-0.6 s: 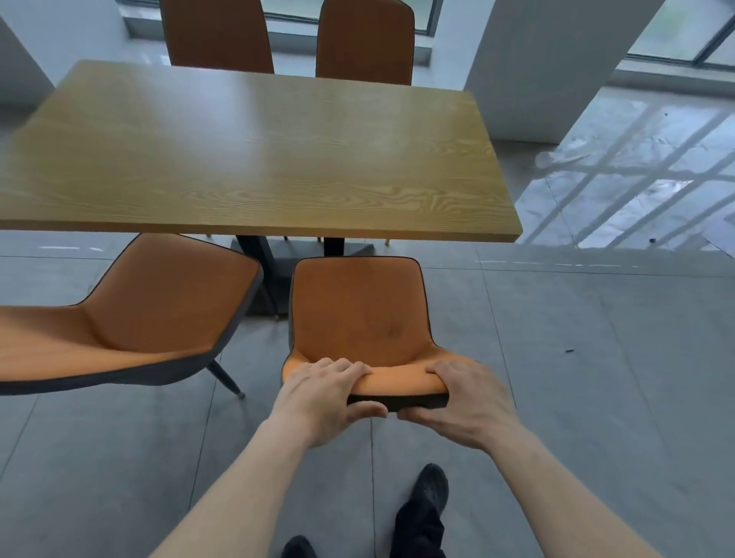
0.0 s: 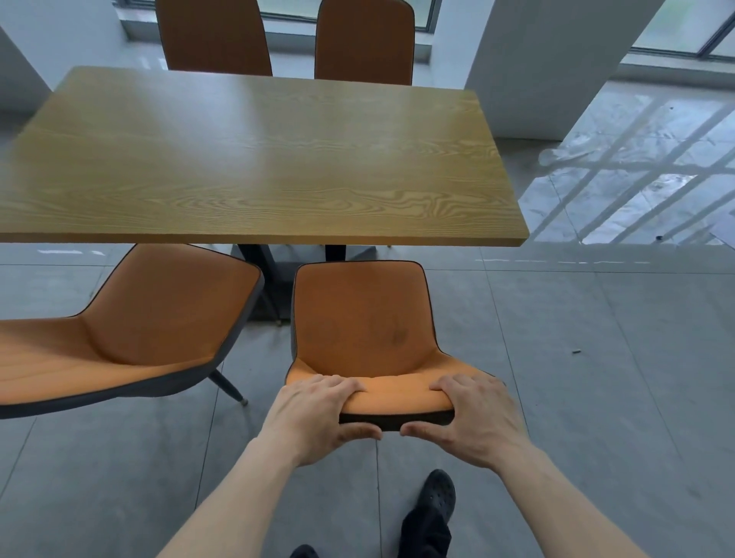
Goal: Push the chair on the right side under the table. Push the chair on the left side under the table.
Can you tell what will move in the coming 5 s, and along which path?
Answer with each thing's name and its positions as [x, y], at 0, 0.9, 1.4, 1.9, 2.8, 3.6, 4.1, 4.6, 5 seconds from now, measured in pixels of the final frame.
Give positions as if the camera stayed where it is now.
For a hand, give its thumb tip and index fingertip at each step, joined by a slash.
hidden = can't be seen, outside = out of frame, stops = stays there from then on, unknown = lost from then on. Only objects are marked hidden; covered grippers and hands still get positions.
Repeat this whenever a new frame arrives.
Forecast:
orange padded chair: [149, 334] [149, 334] [149, 334] [149, 334] [149, 334] [123, 334] [121, 347] [108, 355] [85, 355]
left hand: [385, 430]/[365, 383] [394, 433]/[369, 393] [396, 432]/[372, 382] [188, 400]/[193, 344] outside outside outside outside outside
right hand: [402, 426]/[431, 386] [408, 431]/[444, 395] [411, 433]/[441, 387] [272, 385]/[321, 327] outside outside/[4, 369] outside/[43, 390] [1, 442]/[63, 397] outside/[67, 398]

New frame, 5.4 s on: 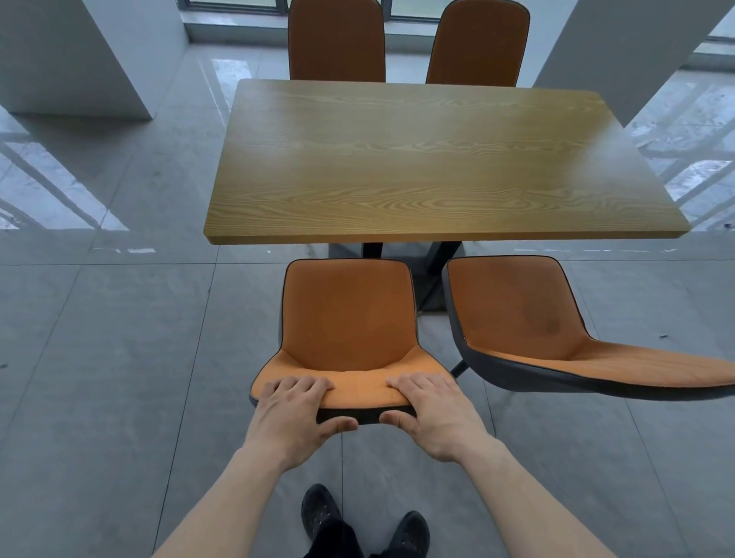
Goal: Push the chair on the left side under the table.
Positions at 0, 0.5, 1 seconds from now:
orange padded chair: [349, 341] [345, 342] [367, 358]
left hand: [357, 417]/[332, 382] [360, 418]/[332, 382] [401, 414]/[368, 362]
right hand: [382, 410]/[389, 375] [381, 412]/[392, 371] [449, 418]/[467, 371]

